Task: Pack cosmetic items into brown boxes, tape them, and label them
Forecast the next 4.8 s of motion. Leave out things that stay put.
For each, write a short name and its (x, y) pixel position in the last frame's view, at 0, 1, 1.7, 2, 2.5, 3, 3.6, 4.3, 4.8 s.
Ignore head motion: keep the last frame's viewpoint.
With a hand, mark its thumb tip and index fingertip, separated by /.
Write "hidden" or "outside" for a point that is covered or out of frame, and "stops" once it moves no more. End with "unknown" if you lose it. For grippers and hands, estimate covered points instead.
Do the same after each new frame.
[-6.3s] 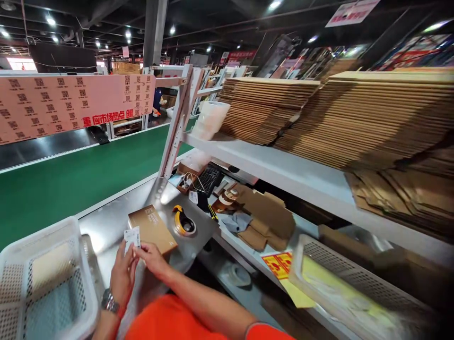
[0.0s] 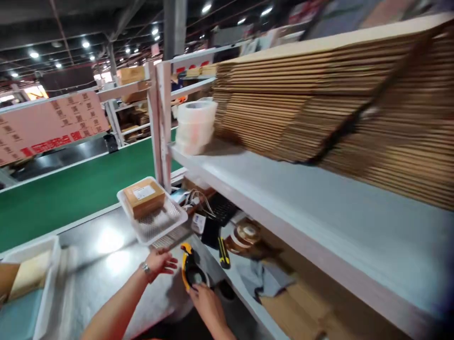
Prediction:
yellow and black tape dispenser: (194, 270) (167, 252) stops
flat peach cosmetic package: (32, 274) (32, 274) (32, 274) (30, 273) (26, 271) (70, 295) (89, 297) (90, 301) (86, 314)
left hand: (171, 253)/(171, 249) outside unknown

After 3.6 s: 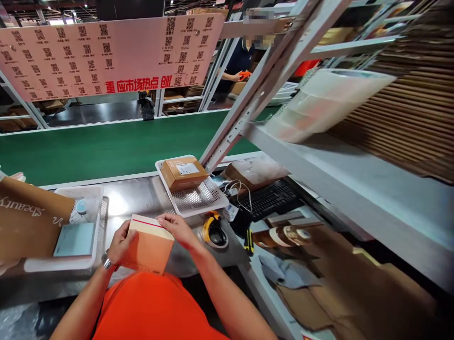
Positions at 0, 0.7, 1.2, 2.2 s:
flat peach cosmetic package: (148, 246) (146, 248) (143, 257) (144, 253)
left hand: (137, 229)/(140, 223) (137, 225)/(135, 218) (138, 235)/(138, 234) (142, 247)/(147, 244)
right hand: (156, 219)/(157, 225) (158, 225)/(153, 227) (153, 240)/(147, 236) (154, 247)/(147, 244)

